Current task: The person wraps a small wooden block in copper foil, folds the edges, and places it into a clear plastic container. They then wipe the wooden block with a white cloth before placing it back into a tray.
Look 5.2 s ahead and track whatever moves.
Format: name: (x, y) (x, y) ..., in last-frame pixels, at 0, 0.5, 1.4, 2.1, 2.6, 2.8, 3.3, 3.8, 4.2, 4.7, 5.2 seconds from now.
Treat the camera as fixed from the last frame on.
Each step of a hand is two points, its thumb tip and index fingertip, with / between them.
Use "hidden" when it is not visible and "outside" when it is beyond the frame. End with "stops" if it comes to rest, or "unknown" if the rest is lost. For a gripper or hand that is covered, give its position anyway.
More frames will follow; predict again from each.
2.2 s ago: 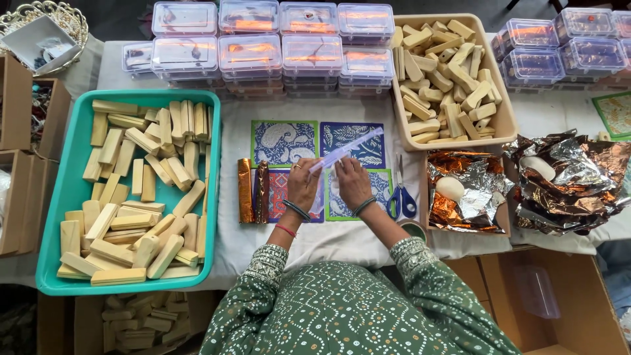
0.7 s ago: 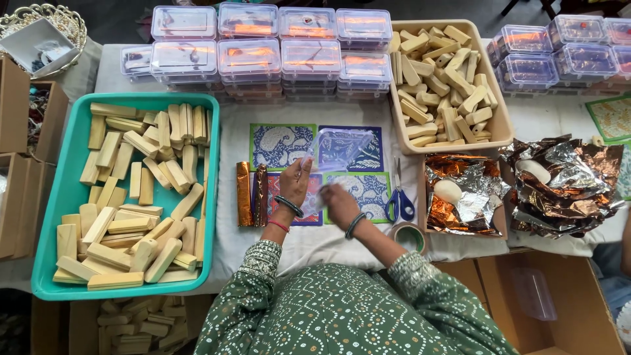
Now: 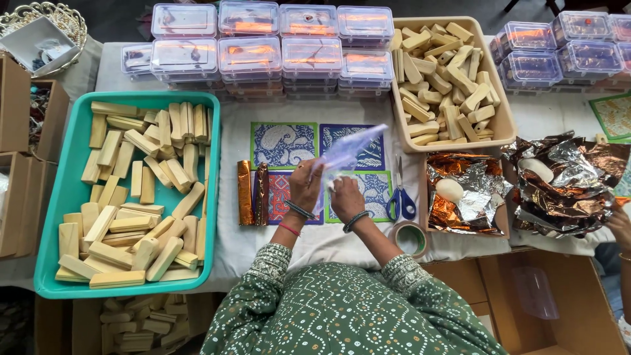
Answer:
clear plastic hinged container: (347, 150) (299, 162) (332, 189) (338, 185) (319, 156) (322, 156) (326, 177) (322, 180) (322, 177) (317, 172) (315, 172)
white cloth: (332, 183) (344, 195) (362, 155) (371, 157) (346, 175) (332, 185) (398, 185) (397, 190) stops
left hand: (321, 165)/(322, 161) (258, 163)/(268, 160) (293, 169)/(305, 170) (292, 164)/(301, 162) (298, 173)/(298, 173) (305, 174)/(308, 176) (297, 169)/(297, 169) (299, 185)/(288, 175) (300, 211)/(291, 195) (243, 211)/(242, 208) (307, 220)/(306, 195)
right hand: (333, 189)/(334, 175) (352, 192)/(344, 184) (357, 171)/(357, 164) (377, 170)/(372, 159) (350, 187)/(352, 170) (336, 200)/(329, 183) (371, 190)/(381, 175) (352, 183)/(351, 182) (349, 183)/(358, 177) (320, 189)/(321, 183) (316, 194)/(313, 190)

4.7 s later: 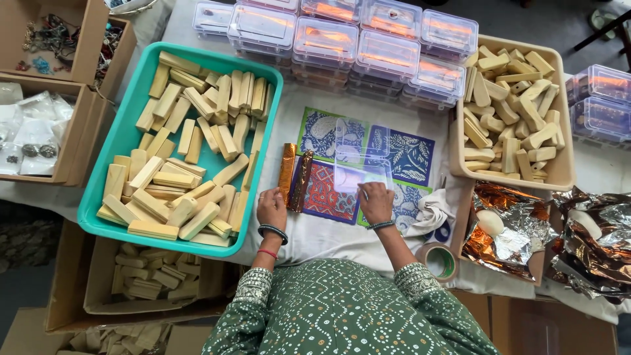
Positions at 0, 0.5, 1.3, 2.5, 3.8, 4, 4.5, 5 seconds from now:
bright copper foil-wrapped block: (286, 174) (286, 174) (288, 185) (357, 176) (363, 179) (359, 177) stops
left hand: (280, 194)/(279, 190) (338, 217)/(343, 192) (334, 213)/(346, 193) (328, 214)/(343, 195) (349, 184)/(340, 162) (348, 182)/(338, 162) (344, 179)/(341, 163) (343, 171)/(336, 162)
right hand: (360, 190)/(362, 184) (354, 193)/(352, 189) (292, 171)/(286, 174) (370, 186)/(368, 172) (390, 190)/(389, 178) (379, 195)/(380, 182) (380, 191)/(380, 177) (373, 196)/(380, 183)

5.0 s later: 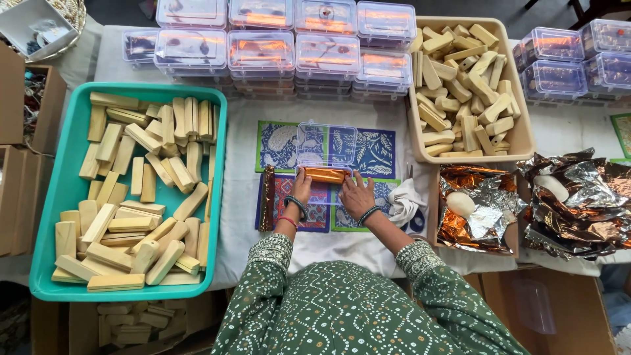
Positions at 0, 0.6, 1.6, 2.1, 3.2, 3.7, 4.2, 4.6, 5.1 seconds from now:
dark brown foil-wrapped block: (267, 198) (267, 198) (266, 194) (265, 191) (316, 186) (317, 189) stops
left hand: (309, 174)/(301, 165) (296, 170)/(296, 166) (261, 200)/(250, 198) (270, 200)/(262, 201) (287, 178)/(287, 174) (305, 195)/(306, 186) (306, 194)/(306, 185) (306, 193)/(305, 189) (306, 193)/(299, 186)
right hand: (339, 194)/(345, 180) (338, 193)/(340, 180) (319, 192)/(321, 182) (325, 204)/(325, 194) (329, 187)/(336, 184) (324, 190)/(328, 184) (335, 194)/(333, 188) (338, 193)/(335, 190) (346, 192)/(346, 188)

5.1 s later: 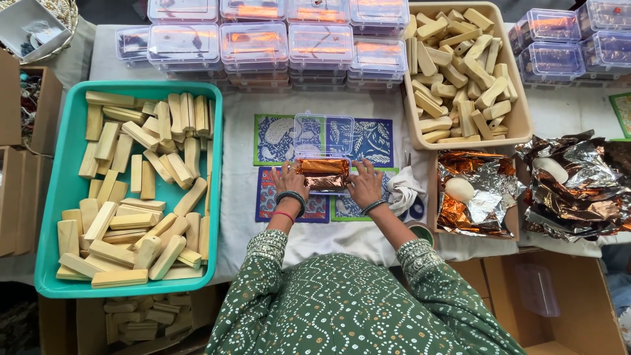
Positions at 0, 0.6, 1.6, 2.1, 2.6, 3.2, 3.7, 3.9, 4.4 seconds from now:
left hand: (308, 189)/(301, 182) (303, 182)/(304, 179) (322, 197)/(321, 183) (321, 198)/(310, 176) (319, 199)/(301, 177) stops
right hand: (348, 187)/(347, 182) (348, 188)/(348, 188) (336, 198)/(345, 193) (336, 197)/(344, 192) (344, 192)/(346, 181) (335, 194)/(344, 183) stops

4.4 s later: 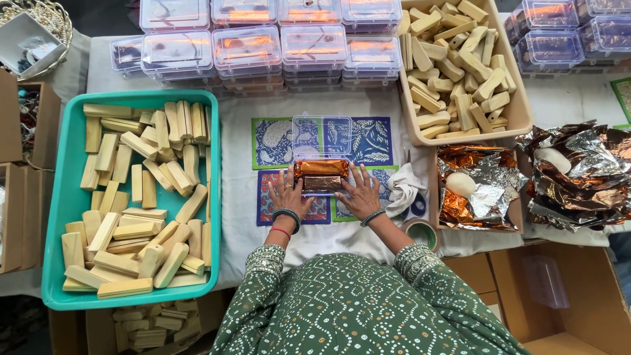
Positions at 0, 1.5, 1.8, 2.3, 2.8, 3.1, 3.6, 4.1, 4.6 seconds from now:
left hand: (314, 200)/(300, 180) (312, 200)/(300, 184) (312, 201)/(301, 190) (330, 206)/(324, 185) (328, 208)/(325, 187) (326, 208)/(324, 187) (323, 207)/(324, 187) stops

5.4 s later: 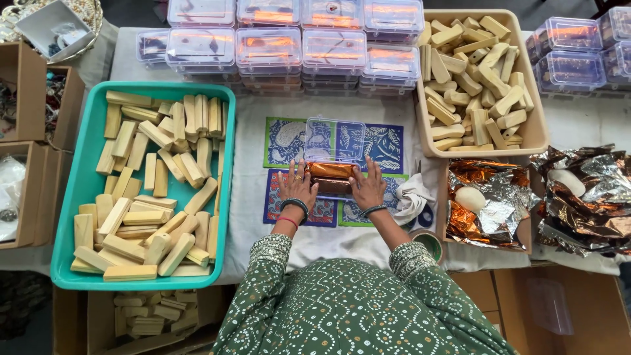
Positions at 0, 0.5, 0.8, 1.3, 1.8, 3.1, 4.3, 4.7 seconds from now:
left hand: (316, 184)/(307, 170) (317, 183)/(307, 166) (318, 181)/(305, 164) (310, 189)/(305, 176) (310, 185)/(305, 176) (304, 183)/(300, 184) stops
right hand: (350, 179)/(352, 168) (348, 181)/(352, 172) (348, 181)/(352, 172) (351, 185)/(356, 173) (352, 181)/(357, 174) (366, 154)/(363, 150) (360, 187)/(363, 176) (358, 187)/(361, 177)

